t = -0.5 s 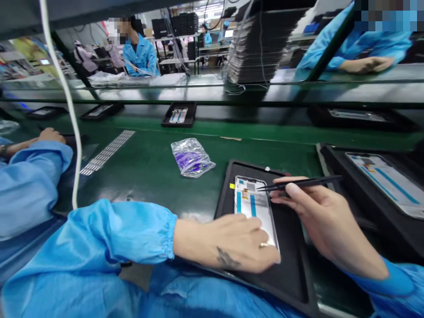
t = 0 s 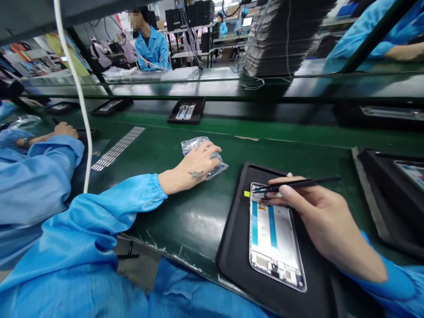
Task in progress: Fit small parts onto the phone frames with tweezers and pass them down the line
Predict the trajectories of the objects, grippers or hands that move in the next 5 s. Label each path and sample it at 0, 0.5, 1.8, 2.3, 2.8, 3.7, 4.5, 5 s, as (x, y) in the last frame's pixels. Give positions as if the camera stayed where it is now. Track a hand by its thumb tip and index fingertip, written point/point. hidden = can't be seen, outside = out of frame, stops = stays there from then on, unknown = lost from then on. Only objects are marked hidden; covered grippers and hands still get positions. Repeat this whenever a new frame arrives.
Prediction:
black tweezers: (296, 185) (295, 185) (301, 187) (294, 186) (288, 184) (304, 179) (308, 178) (296, 182)
silver phone frame with blue strips: (274, 235) (274, 235) (274, 235) (274, 235) (274, 235) (274, 235) (281, 238) (285, 238)
left hand: (212, 163)/(213, 165) (211, 165)/(211, 167) (252, 190)/(252, 186) (249, 190)/(250, 187) (247, 190)/(250, 187) (252, 191)/(253, 189) (269, 270)/(260, 274) (274, 269)/(268, 270)
right hand: (278, 184)/(270, 182) (276, 185)/(268, 184) (278, 185)/(269, 181) (272, 186)/(265, 183) (271, 183)/(264, 181) (287, 177)/(280, 178) (287, 179)/(281, 179) (279, 184)/(272, 185)

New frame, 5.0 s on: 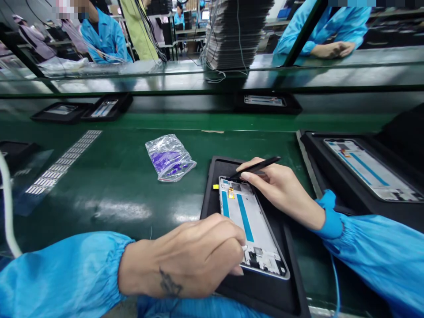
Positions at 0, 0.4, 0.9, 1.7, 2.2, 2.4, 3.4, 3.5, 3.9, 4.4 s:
left hand: (239, 263)/(235, 264) (243, 262)/(235, 265) (247, 269)/(232, 266) (241, 264)/(232, 266) (239, 261)/(233, 266) (239, 263)/(234, 266) (238, 262)/(234, 266) (238, 264)/(235, 265) (235, 264)/(233, 261) (234, 263)/(245, 242)

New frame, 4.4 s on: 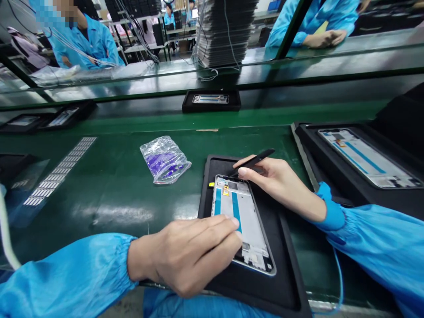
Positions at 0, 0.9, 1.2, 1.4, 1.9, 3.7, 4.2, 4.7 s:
black tweezers: (252, 162) (252, 165) (250, 165) (250, 165) (265, 159) hidden hidden outside
silver phone frame with blue strips: hidden hidden (225, 211) hidden hidden (258, 86) stops
black foam tray: (211, 101) (211, 101) (211, 101) (211, 101) (211, 101) (196, 97) (175, 104) (186, 106)
silver phone frame with blue strips: (211, 99) (211, 99) (211, 99) (211, 99) (211, 99) (193, 97) (175, 103) (183, 103)
left hand: (228, 263)/(240, 240) (238, 270)/(243, 246) (238, 268)/(242, 246) (238, 267)/(242, 246) (240, 267)/(252, 252) (206, 100)/(206, 91) (156, 119)/(157, 112) (168, 121)/(170, 118)
right hand: (237, 168)/(233, 168) (237, 171)/(232, 170) (236, 171)/(231, 172) (237, 171)/(232, 171) (247, 164)/(244, 162) unknown

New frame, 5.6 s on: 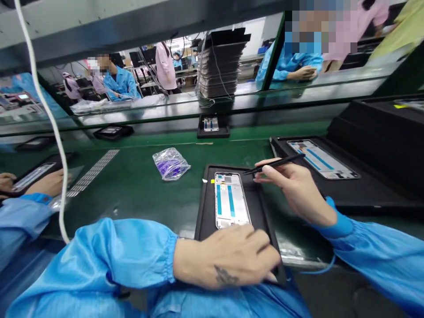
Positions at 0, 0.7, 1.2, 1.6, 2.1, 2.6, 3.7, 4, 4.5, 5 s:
black tweezers: (275, 164) (223, 161) (221, 164) (221, 164) (220, 164) (225, 161) (228, 166) (233, 163) (237, 160) (232, 165)
left hand: (273, 274)/(257, 252) (180, 165)/(181, 167) (184, 166)/(183, 169) (185, 167)/(184, 168) (184, 167)/(183, 168) (191, 164)/(191, 169) (205, 177)/(207, 176) (206, 176)/(207, 175) (204, 178)/(207, 178) (206, 179)/(209, 178)
right hand: (263, 166)/(258, 164) (210, 164)/(211, 165) (209, 166)/(209, 169) (209, 167)/(208, 169) (209, 167)/(208, 169) (215, 163)/(214, 166) (217, 167)/(216, 170) (220, 166)/(219, 167) (223, 163)/(223, 164) (219, 168)/(220, 169)

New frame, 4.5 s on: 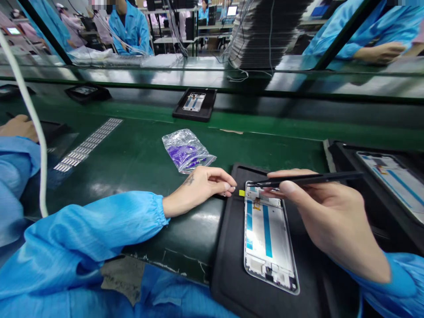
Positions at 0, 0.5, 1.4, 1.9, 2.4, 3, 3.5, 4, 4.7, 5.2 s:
black tweezers: (305, 179) (292, 183) (286, 181) (299, 183) (288, 186) (285, 184) (287, 178) (307, 174) (296, 184) (292, 188)
silver phone frame with blue strips: (268, 237) (268, 237) (268, 237) (268, 237) (268, 237) (268, 237) (268, 237) (265, 236) (278, 247) (280, 249)
left hand: (233, 186)/(236, 186) (236, 189)/(240, 188) (237, 190)/(236, 188) (231, 188)/(238, 193) (241, 190)/(238, 189) (241, 190)/(238, 189) (243, 183)/(243, 184) (259, 290)/(251, 271) (275, 291)/(255, 286) (281, 296)/(260, 293)
right hand: (276, 177)/(269, 175) (267, 183)/(262, 181) (260, 182)/(256, 181) (272, 184)/(263, 184) (264, 186)/(255, 184) (260, 184)/(254, 183) (265, 180)/(259, 178) (286, 174)/(280, 175) (278, 185)/(270, 187) (274, 188)/(264, 187)

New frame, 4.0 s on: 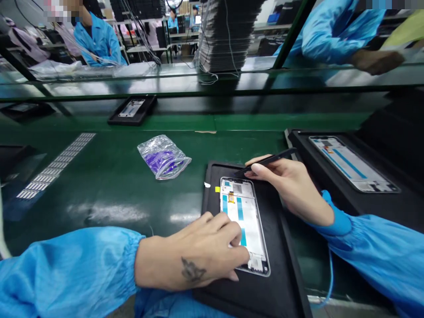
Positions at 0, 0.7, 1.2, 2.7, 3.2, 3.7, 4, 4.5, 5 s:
black tweezers: (266, 162) (259, 172) (256, 176) (257, 178) (257, 179) (258, 180) (257, 182) (255, 175) (257, 172)
silver phone frame with blue strips: (243, 224) (250, 232) (251, 232) (250, 233) (251, 234) (252, 234) (252, 235) (251, 235) (239, 234)
left hand: (238, 277)/(231, 260) (243, 273)/(229, 273) (246, 276)/(231, 278) (240, 272)/(232, 275) (257, 278)/(232, 273) (255, 279)/(236, 274) (252, 280)/(232, 276) (244, 276)/(227, 279) (237, 283)/(222, 279)
right hand: (249, 164)/(247, 166) (244, 175)/(240, 178) (242, 179)/(235, 179) (242, 182)/(235, 176) (243, 182)/(236, 180) (245, 183)/(236, 181) (246, 183)/(237, 180) (242, 179)/(236, 178) (242, 177)/(237, 177)

